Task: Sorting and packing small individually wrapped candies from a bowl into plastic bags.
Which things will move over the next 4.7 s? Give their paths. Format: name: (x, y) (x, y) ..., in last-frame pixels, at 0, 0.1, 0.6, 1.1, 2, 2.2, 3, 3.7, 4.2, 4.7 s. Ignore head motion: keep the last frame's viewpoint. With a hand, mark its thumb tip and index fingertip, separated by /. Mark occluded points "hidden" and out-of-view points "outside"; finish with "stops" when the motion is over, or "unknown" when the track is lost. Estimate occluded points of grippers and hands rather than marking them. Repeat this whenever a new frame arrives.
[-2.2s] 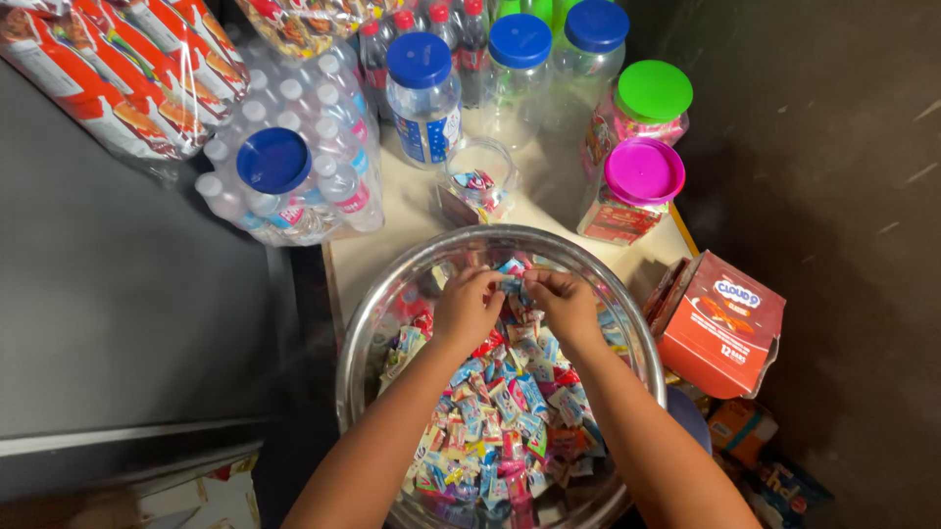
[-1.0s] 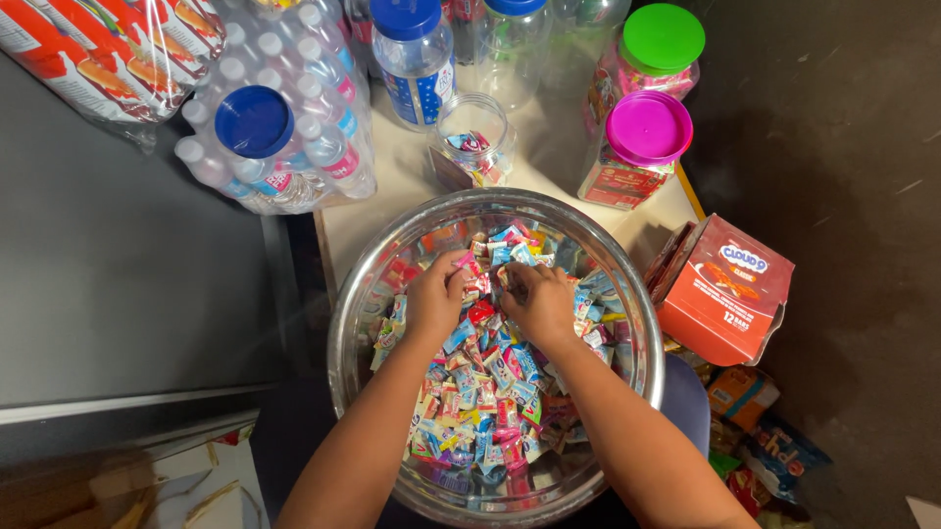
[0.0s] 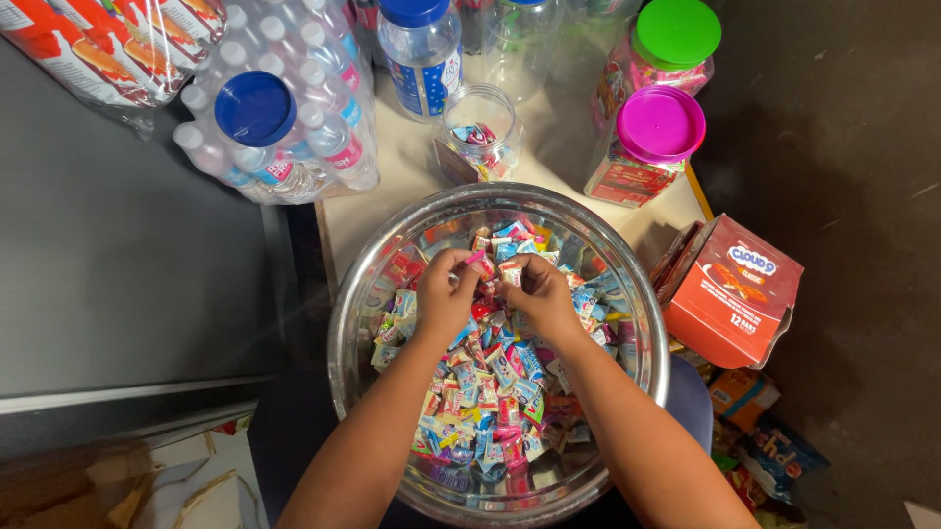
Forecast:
white and brown wrapped candy: (510, 273) (517, 269) (521, 267) (516, 270) (499, 120) (496, 122) hidden hidden hidden hidden
small cream wrapped candy: hidden hidden hidden (471, 270) (475, 125) (475, 130) hidden hidden hidden hidden
white and blue wrapped candy: hidden hidden hidden hidden hidden hidden hidden (528, 251) (507, 283) (503, 286)
left hand: (479, 265)/(475, 258) (468, 259)/(463, 256) (479, 294)/(479, 279) (467, 268)/(467, 261) (475, 140)/(471, 119) (471, 132)/(467, 112) (509, 242)/(514, 227) (485, 274)/(482, 256) (487, 281)/(483, 269) (465, 276)/(462, 261)
right hand: (500, 285)/(504, 270) (505, 282)/(510, 269) (506, 280)/(513, 269) (505, 281)/(511, 270) (490, 130)/(493, 108) (491, 127)/(502, 102) (530, 212)/(524, 208) (527, 260)/(532, 242) (524, 276)/(514, 261) (510, 285)/(509, 263)

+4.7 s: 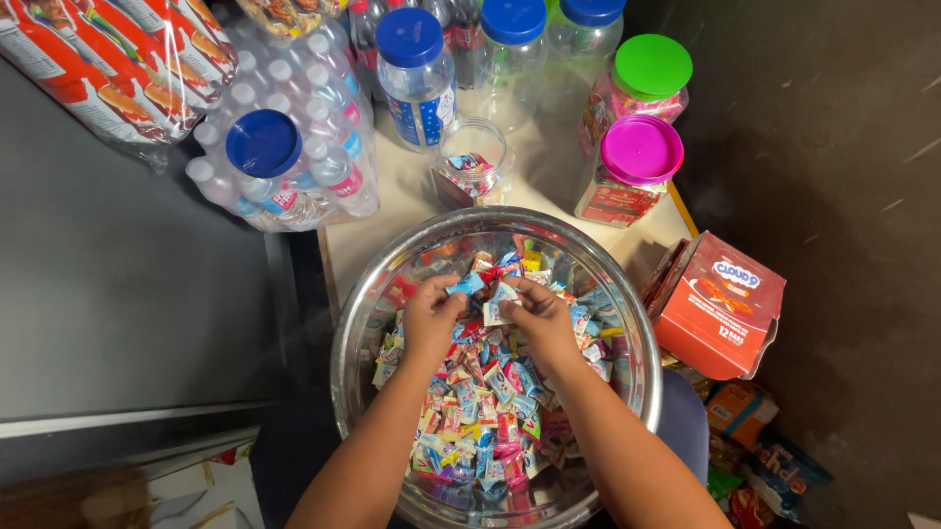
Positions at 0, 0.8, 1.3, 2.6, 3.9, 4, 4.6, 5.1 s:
white and blue wrapped candy: (498, 304) (508, 295) (506, 298) (480, 136) hidden hidden hidden hidden
left hand: (462, 296)/(459, 281) (459, 312)/(458, 294) (453, 288)/(459, 263) (460, 157)/(455, 145) (487, 292)/(482, 267) (484, 305)/(487, 293) (482, 301)/(482, 296) (469, 291)/(468, 280)
right hand: (505, 304)/(504, 282) (516, 294)/(514, 274) (510, 297)/(508, 276) (485, 131)/(482, 113) (502, 288)/(500, 278) (496, 315)/(489, 291) (497, 300)/(497, 285) (496, 301)/(490, 290)

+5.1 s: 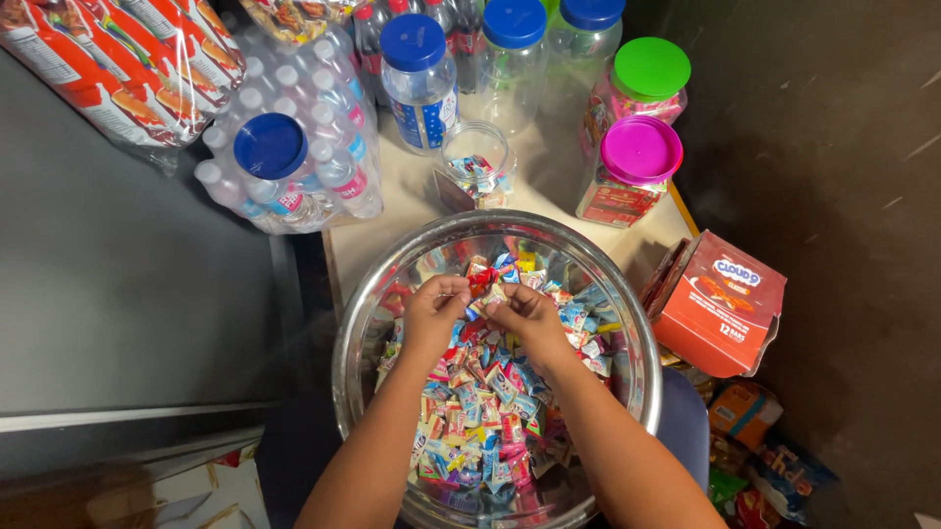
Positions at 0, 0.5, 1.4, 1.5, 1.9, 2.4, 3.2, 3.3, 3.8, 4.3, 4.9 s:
cream wrapped candy: (493, 297) (507, 288) (514, 274) (513, 250) (503, 161) hidden hidden hidden hidden hidden hidden
dark blue and white wrapped candy: hidden hidden (492, 287) (487, 265) (475, 178) hidden hidden hidden hidden hidden hidden
left hand: (466, 295)/(465, 284) (454, 320)/(453, 301) (497, 299)/(495, 272) (492, 277)/(492, 251) (469, 185)/(468, 170) (456, 161)/(453, 148) (447, 474)/(478, 360) (457, 450)/(482, 348) (469, 350)/(451, 292) (481, 333)/(471, 275) (465, 352)/(414, 289)
right hand: (493, 304)/(487, 293) (506, 296)/(502, 285) (514, 284)/(509, 274) (514, 261)/(509, 250) (504, 163)/(499, 162) (492, 152)/(496, 141) (537, 452)/(479, 350) (530, 420)/(482, 338) (530, 356)/(520, 288) (507, 335)/(521, 283) (511, 335)/(555, 284)

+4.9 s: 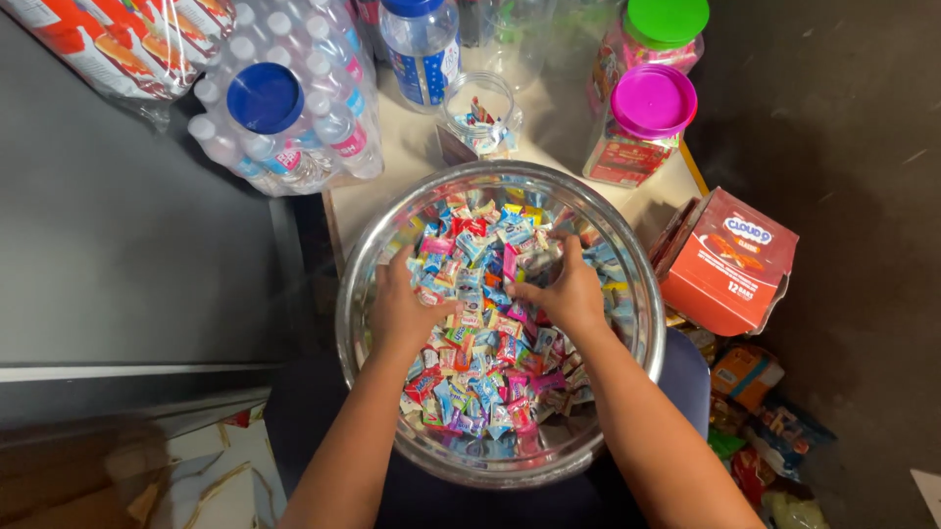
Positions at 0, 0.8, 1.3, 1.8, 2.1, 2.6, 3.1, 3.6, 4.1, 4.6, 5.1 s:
green and white wrapped candy: hidden (493, 317) (483, 317) (531, 279) (517, 278) (490, 293) (520, 271) (495, 289) (503, 241) (469, 111) (471, 115)
small pale wrapped candy: hidden hidden hidden hidden hidden hidden hidden (471, 281) (486, 246) (461, 141) hidden
left hand: (462, 312)/(409, 248) (490, 333)/(468, 317) (479, 330)/(476, 305) (479, 331)/(478, 306) (482, 325)/(489, 306) (479, 292)/(472, 263) (469, 308)/(479, 276) (477, 290)/(472, 288) (499, 271)/(487, 239) (462, 148)/(449, 124) (444, 170)/(444, 151)
right hand: (508, 294)/(554, 242) (504, 314)/(504, 305) (491, 325)/(492, 303) (530, 285)/(545, 285) (519, 287)/(530, 271) (486, 306)/(491, 270) (519, 283)/(520, 259) (503, 301)/(496, 279) (508, 257)/(506, 233) (470, 117)/(470, 113) (499, 144)/(499, 137)

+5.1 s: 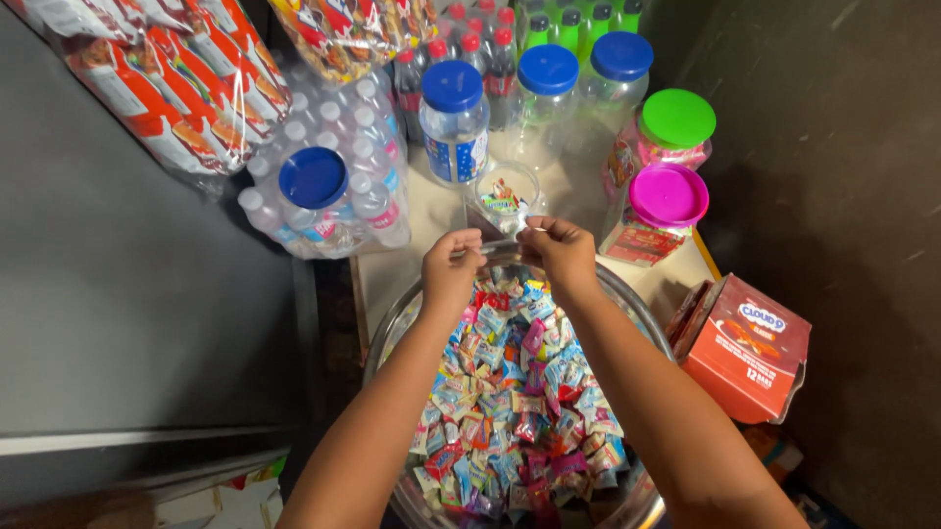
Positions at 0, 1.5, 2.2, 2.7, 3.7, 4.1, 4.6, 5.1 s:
white candy with blue logo: hidden (498, 360) (523, 346) (517, 351) (519, 331) (520, 224) (509, 210) hidden
beige wrapped candy: hidden hidden hidden hidden (497, 318) (499, 225) (496, 205) hidden
left hand: (475, 251)/(475, 234) (490, 341)/(491, 314) (499, 378)/(495, 362) (489, 397)/(489, 368) (491, 337)/(489, 320) (500, 233)/(499, 223) (488, 206)/(490, 195) (503, 292)/(509, 281)
right hand: (528, 231)/(527, 224) (508, 362)/(501, 354) (530, 342)/(526, 340) (523, 349)/(522, 346) (526, 330)/(521, 328) (530, 223)/(522, 223) (524, 195)/(524, 188) (542, 281)/(534, 280)

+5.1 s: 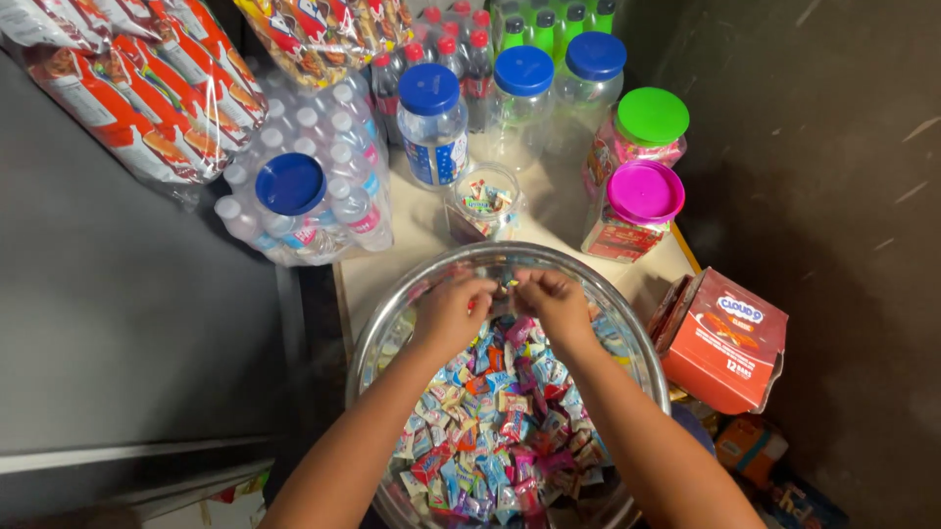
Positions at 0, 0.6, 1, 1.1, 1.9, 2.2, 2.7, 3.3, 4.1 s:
pale blue and white wrapped candy: hidden (487, 339) (495, 345) (496, 343) (490, 348) (504, 325) (508, 259) (499, 197) hidden
pink and white wrapped candy: hidden hidden hidden hidden hidden (476, 324) (489, 272) (485, 202) hidden
left hand: (485, 291)/(491, 280) (482, 332)/(482, 320) (480, 334)/(480, 326) (476, 332)/(476, 325) (465, 343)/(464, 317) (468, 328)/(465, 322) (486, 276)/(479, 275) (480, 204)/(479, 196) (477, 319)/(473, 300)
right hand: (525, 279)/(517, 278) (506, 337)/(498, 328) (494, 349)/(493, 341) (495, 348)/(496, 341) (492, 352)/(495, 344) (509, 333)/(510, 320) (515, 269)/(517, 257) (506, 191)/(510, 194) (512, 310)/(505, 308)

